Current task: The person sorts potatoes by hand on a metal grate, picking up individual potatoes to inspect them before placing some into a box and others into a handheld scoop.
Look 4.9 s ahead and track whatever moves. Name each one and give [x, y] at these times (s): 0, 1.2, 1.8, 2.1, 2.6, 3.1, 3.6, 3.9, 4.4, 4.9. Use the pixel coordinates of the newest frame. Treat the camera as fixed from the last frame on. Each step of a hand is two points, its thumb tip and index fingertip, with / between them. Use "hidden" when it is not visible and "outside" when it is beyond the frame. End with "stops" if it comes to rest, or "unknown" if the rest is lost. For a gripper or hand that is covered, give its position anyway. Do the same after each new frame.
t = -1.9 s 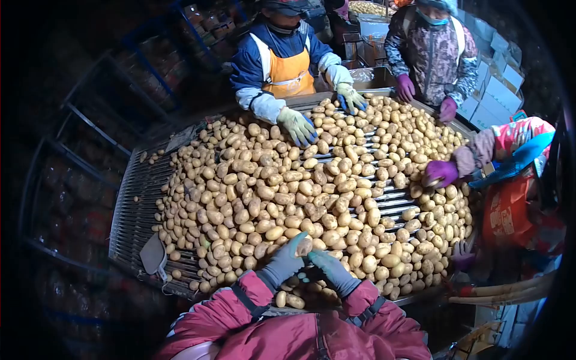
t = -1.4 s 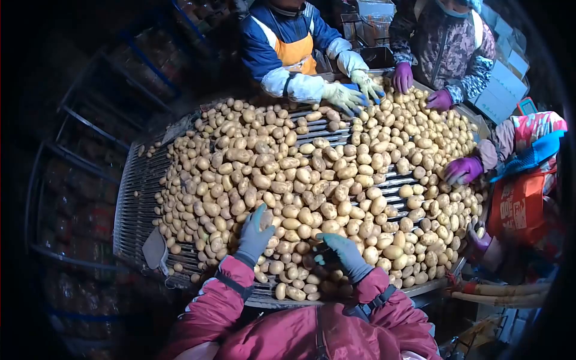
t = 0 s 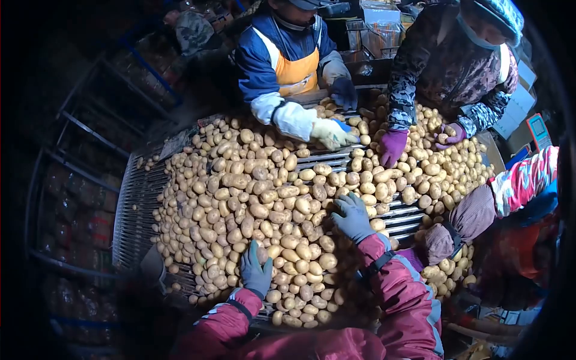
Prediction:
right hand: [334, 216]/[337, 203] [353, 242]/[356, 233] [356, 245]/[353, 233] [382, 256]/[383, 247] [333, 272]/[340, 256] [358, 274]/[359, 273] [362, 272]/[363, 266] stops

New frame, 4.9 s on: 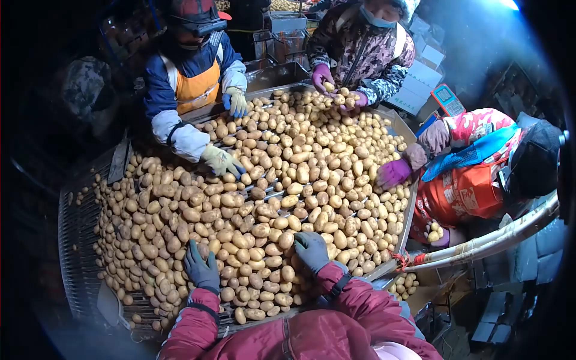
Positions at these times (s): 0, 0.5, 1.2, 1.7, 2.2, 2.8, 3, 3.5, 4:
brownish blemished potato: [203, 250] [202, 250] [203, 250] [202, 250] [203, 250] [202, 250] [202, 250] [278, 260] [324, 256]
oblong blemished potato: hidden hidden [258, 193] [258, 193] [257, 193] [275, 211] [285, 228] [298, 241] [310, 254]
left hand: [211, 254]/[192, 240] [210, 254]/[192, 240] [212, 253]/[192, 240] [212, 253]/[192, 239] [212, 253]/[192, 240] [211, 254]/[192, 240] [211, 253]/[192, 240] [287, 266]/[275, 245] [292, 233]/[290, 222]
right hand: [296, 243]/[297, 239] [305, 237]/[304, 233] [299, 198]/[302, 196] [277, 189]/[275, 185] [259, 185]/[259, 182] [267, 203]/[271, 202] [285, 216]/[281, 219] [284, 250]/[269, 251] [327, 242]/[310, 241]

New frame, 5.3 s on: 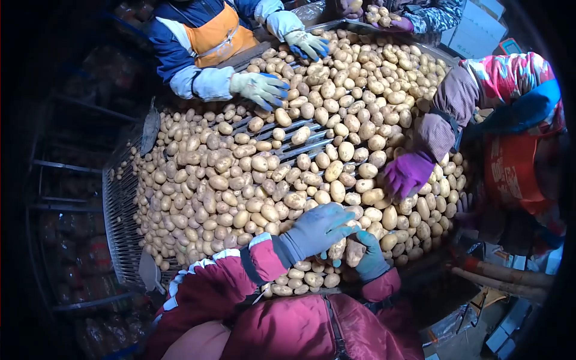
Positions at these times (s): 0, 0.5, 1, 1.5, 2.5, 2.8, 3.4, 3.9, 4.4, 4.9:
brownish blemished potato: [355, 253] [356, 253] [355, 258] [368, 264] [380, 348] outside outside hidden hidden hidden
oblong blemished potato: [337, 249] [337, 248] [335, 254] [348, 256] [377, 338] outside outside hidden hidden hidden
oval yellow potato: [352, 225] [344, 226] [341, 231] [358, 235] [392, 335] outside outside hidden hidden hidden
left hand: [352, 231]/[356, 213] [318, 198]/[322, 190] [284, 174]/[283, 164] [260, 209]/[259, 197] [260, 199]/[260, 186] [260, 195]/[260, 183] [258, 195]/[260, 183] [263, 209]/[261, 194] [287, 216]/[283, 201] [387, 212]/[378, 186]
right hand: [361, 233]/[339, 221] [360, 228]/[336, 217] [358, 235]/[332, 223] [376, 241]/[350, 227] [397, 343]/[389, 329] outside/[395, 358] outside [390, 330]/[382, 322] [303, 270]/[305, 252] [360, 245]/[358, 233]

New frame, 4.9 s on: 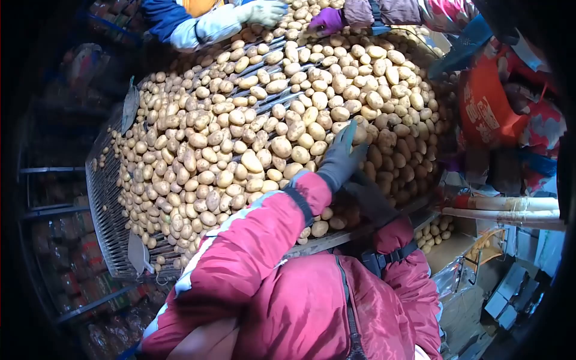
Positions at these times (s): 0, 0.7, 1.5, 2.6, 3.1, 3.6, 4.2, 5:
small blemished potato: hidden hidden [248, 158] [312, 202] [308, 203] [310, 202] [304, 192] [348, 190]
small round potato: hidden hidden hidden hidden hidden [269, 122] [274, 130] [344, 178]
left hand: [366, 146]/[354, 124] [303, 155]/[283, 136] [255, 175]/[255, 167] [260, 140]/[252, 134] [266, 151]/[262, 136] [271, 131]/[269, 122] [279, 137]/[278, 124] [296, 91]/[296, 86]
right hand: [344, 191]/[340, 180] [346, 185]/[335, 177] [323, 188]/[312, 185] [309, 188]/[299, 185] [302, 197]/[300, 188] [303, 201]/[300, 186] [311, 168]/[296, 171] [355, 164]/[337, 170]

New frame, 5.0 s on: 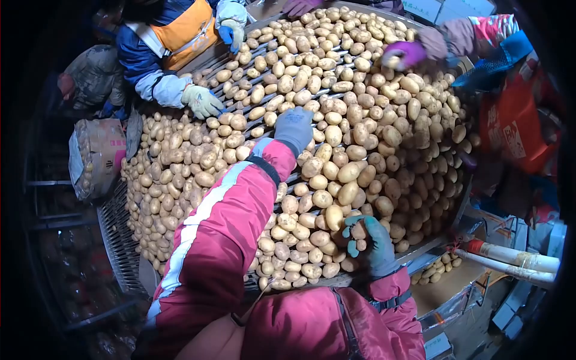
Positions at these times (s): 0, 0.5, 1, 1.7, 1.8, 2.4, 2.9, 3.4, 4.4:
small blemished potato: [361, 244] [358, 243] [359, 242] [349, 239] [343, 237] [345, 249] [339, 263] [336, 265] [344, 260]
small round potato: [358, 231] [356, 229] [356, 228] [348, 223] hidden hidden hidden hidden hidden
small yellow potato: hidden [310, 108] [312, 104] [334, 191] [340, 218] [335, 242] [330, 254] [318, 257] [326, 249]
left hand: [307, 125]/[307, 118] [299, 129]/[306, 124] [321, 106]/[314, 98] [342, 201]/[340, 192] [346, 232]/[343, 212] [344, 256]/[342, 230] [334, 258]/[343, 235] [278, 198]/[276, 183] [269, 171]/[251, 153]
right hand: [370, 218]/[351, 221] [368, 222]/[350, 218] [367, 221]/[349, 219] [362, 218]/[345, 213] [360, 212]/[338, 211] [353, 228]/[332, 225] [343, 242]/[324, 241] [326, 249]/[311, 248] [340, 239]/[323, 239]

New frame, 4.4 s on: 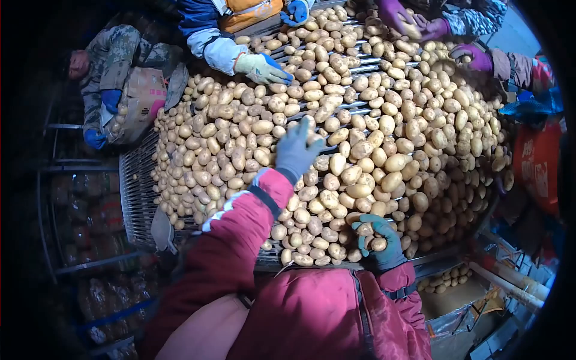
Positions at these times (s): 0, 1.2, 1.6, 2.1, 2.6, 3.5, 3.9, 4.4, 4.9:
small blemished potato: [378, 244] [378, 244] [377, 243] [377, 245] [388, 266] hidden hidden hidden hidden
small yellow potato: [364, 229] [366, 229] [366, 229] [368, 233] [388, 255] hidden hidden hidden hidden
left hand: [322, 143]/[307, 122] [324, 124]/[321, 124] [330, 144]/[328, 135] [322, 172]/[322, 157] [317, 178]/[316, 154] [316, 175]/[316, 154] [292, 177]/[286, 156] [328, 174]/[318, 159] [327, 165]/[323, 154]
right hand: [379, 223]/[362, 220] [375, 225]/[361, 222] [376, 225]/[361, 222] [372, 228]/[361, 225] [389, 255]/[384, 242] [400, 344]/[400, 336] [313, 260]/[310, 243] [312, 263]/[302, 239] [314, 256]/[306, 245]

